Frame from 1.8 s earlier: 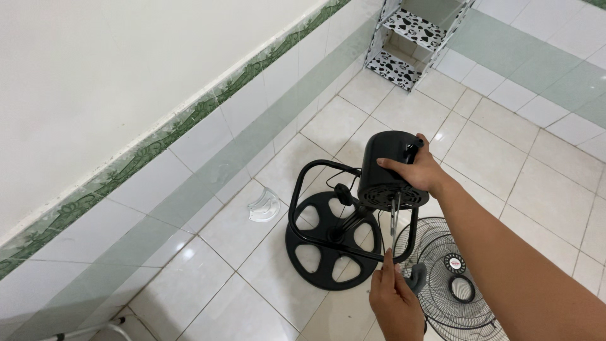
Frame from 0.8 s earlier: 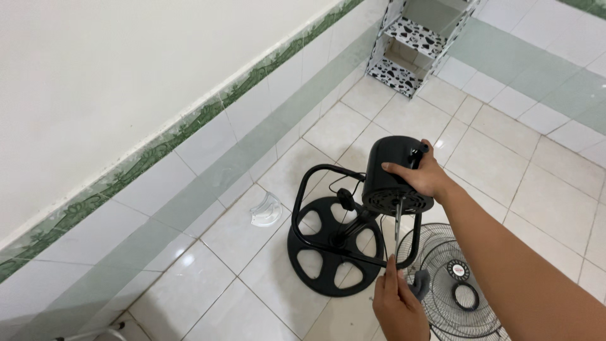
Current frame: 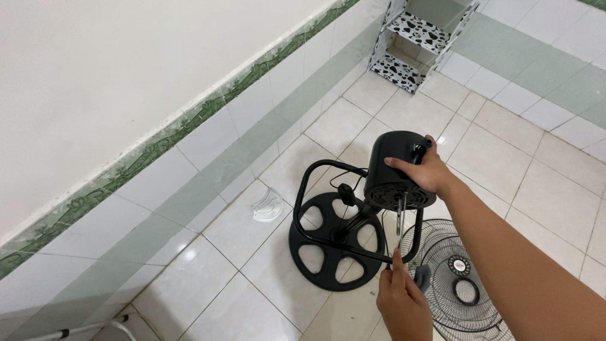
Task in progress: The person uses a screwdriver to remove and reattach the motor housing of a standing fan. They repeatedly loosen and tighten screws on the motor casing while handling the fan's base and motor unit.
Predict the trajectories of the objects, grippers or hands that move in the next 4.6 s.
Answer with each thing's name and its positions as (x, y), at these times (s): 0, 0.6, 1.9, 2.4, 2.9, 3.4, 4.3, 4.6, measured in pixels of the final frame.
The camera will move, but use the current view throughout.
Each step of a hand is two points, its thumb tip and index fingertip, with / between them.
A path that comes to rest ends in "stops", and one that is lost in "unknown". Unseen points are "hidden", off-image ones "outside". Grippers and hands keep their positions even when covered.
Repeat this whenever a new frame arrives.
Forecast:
orange-handled screwdriver: (399, 242) (400, 247) (411, 248) (412, 248) (404, 247) (401, 248) (388, 278) (377, 265)
left hand: (401, 273)/(393, 252) (401, 269)/(404, 267) (403, 264)/(424, 275) (409, 263)/(414, 275) (394, 261)/(415, 272) (388, 259)/(411, 273) (371, 281)/(390, 304) (362, 274)/(381, 295)
right hand: (389, 163)/(435, 138) (389, 166)/(436, 140) (391, 163)/(440, 141) (391, 165)/(440, 140) (452, 173)/(451, 182) (409, 195)/(402, 200) (408, 193)/(412, 192) (409, 190)/(416, 191)

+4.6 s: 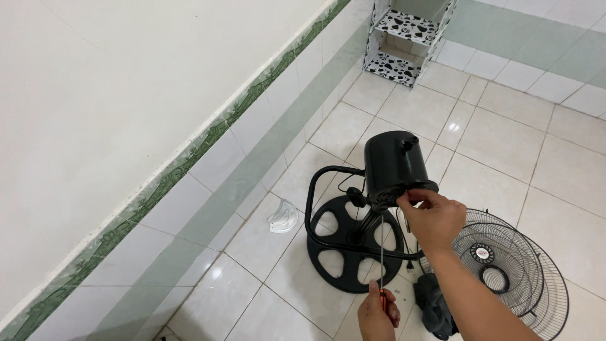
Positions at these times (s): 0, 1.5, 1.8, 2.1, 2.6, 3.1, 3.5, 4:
orange-handled screwdriver: (383, 271) (373, 152) stops
left hand: (368, 281)/(390, 301) (415, 182)/(368, 171) stops
right hand: (404, 194)/(412, 194) (406, 203)/(397, 212) (401, 203)/(399, 205) (397, 208)/(406, 209) (406, 209)/(409, 209) (403, 203)/(399, 210) (410, 202)/(404, 211) (404, 200)/(401, 214)

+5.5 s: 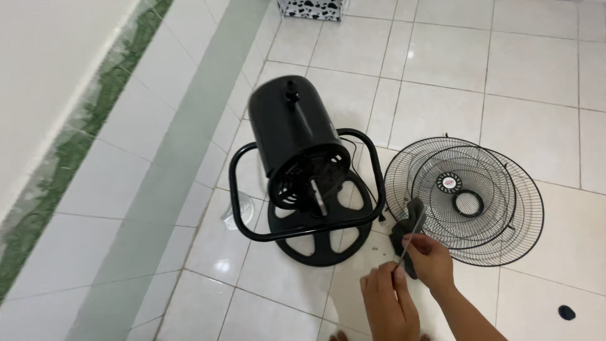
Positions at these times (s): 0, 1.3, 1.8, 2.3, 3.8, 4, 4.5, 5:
orange-handled screwdriver: (402, 256) (369, 252) (369, 252) (369, 252) hidden hidden hidden hidden
black standing fan motor housing: (298, 140) (298, 140) (298, 160) (291, 161) (293, 159) (294, 158) (287, 158) (295, 136)
left hand: (398, 272)/(400, 269) (403, 247)/(396, 249) (322, 184)/(263, 213) (315, 181)/(253, 201) (316, 190)/(262, 194) (317, 191)/(270, 193) (282, 185)/(274, 194) (281, 81)/(236, 60)
right hand: (405, 242)/(406, 239) (410, 236)/(411, 242) (280, 154)/(327, 107) (276, 163)/(325, 124) (284, 171)/(330, 117) (287, 168)/(331, 117) (325, 189)/(350, 159) (259, 204)/(339, 120)

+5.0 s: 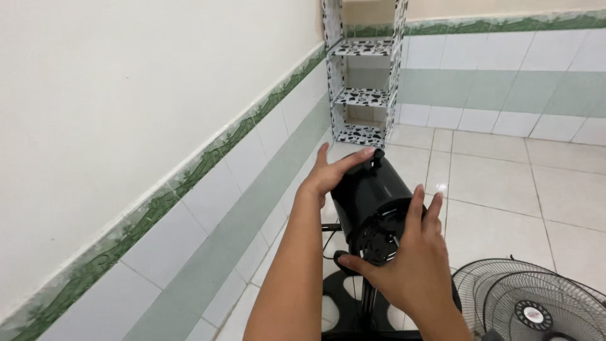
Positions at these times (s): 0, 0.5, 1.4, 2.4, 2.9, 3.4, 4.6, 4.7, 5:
black standing fan motor housing: (375, 204) (389, 155) (382, 155) (387, 153) (382, 154) (380, 155) stops
left hand: (370, 154)/(322, 148) (374, 111)/(356, 138) (367, 121)/(353, 142) (366, 120)/(353, 142) (364, 138)/(344, 163) (376, 146)/(345, 164) (379, 147)/(363, 165) (378, 147)/(346, 165) (384, 147)/(335, 156)
right hand: (341, 260)/(427, 183) (374, 227)/(464, 156) (364, 218)/(457, 160) (367, 214)/(455, 156) (364, 219)/(450, 159) (362, 213)/(447, 160) (360, 209)/(430, 134) (361, 209)/(430, 136) (360, 205)/(440, 136)

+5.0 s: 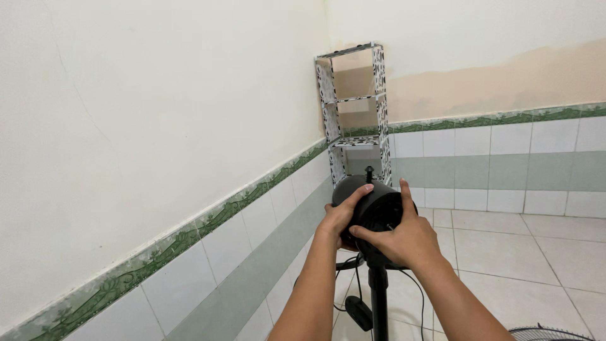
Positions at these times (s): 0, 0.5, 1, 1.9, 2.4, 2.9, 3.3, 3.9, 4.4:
black standing fan motor housing: (371, 208) (371, 213) (371, 209) (371, 205) (371, 205) (372, 205) (369, 203) (372, 225) (370, 221)
left hand: (368, 188)/(333, 207) (367, 193)/(328, 211) (363, 191)/(332, 210) (359, 187)/(335, 211) (363, 188)/(332, 207) (358, 192)/(332, 211) (367, 215)/(330, 188) (366, 215)/(337, 186) (369, 208)/(341, 185)
right hand: (354, 234)/(410, 178) (351, 239)/(404, 178) (352, 234)/(399, 180) (357, 232)/(406, 183) (353, 225)/(411, 177) (352, 230)/(400, 181) (353, 233)/(402, 184) (389, 193)/(394, 190) (391, 194)/(379, 192)

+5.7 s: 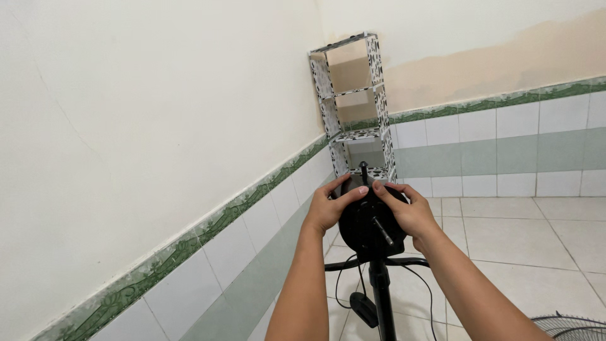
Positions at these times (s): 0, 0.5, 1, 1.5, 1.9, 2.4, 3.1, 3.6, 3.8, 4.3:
black standing fan motor housing: (371, 216) (368, 214) (365, 210) (367, 201) (366, 201) (366, 204) (366, 204) (367, 202) (368, 202) (366, 207)
left hand: (363, 192)/(351, 178) (358, 188)/(343, 175) (357, 197)/(340, 174) (359, 233)/(331, 166) (355, 232)/(337, 167) (354, 232)/(337, 169) (358, 229)/(335, 171) (359, 228)/(335, 170) (360, 228)/(338, 171) (366, 236)/(333, 183)
right hand: (377, 186)/(384, 190) (396, 185)/(385, 192) (398, 196)/(390, 196) (390, 220)/(401, 200) (386, 225)/(396, 201) (387, 228)/(397, 207) (389, 224)/(396, 207) (389, 226)/(396, 208) (390, 227)/(397, 210) (390, 230)/(388, 213)

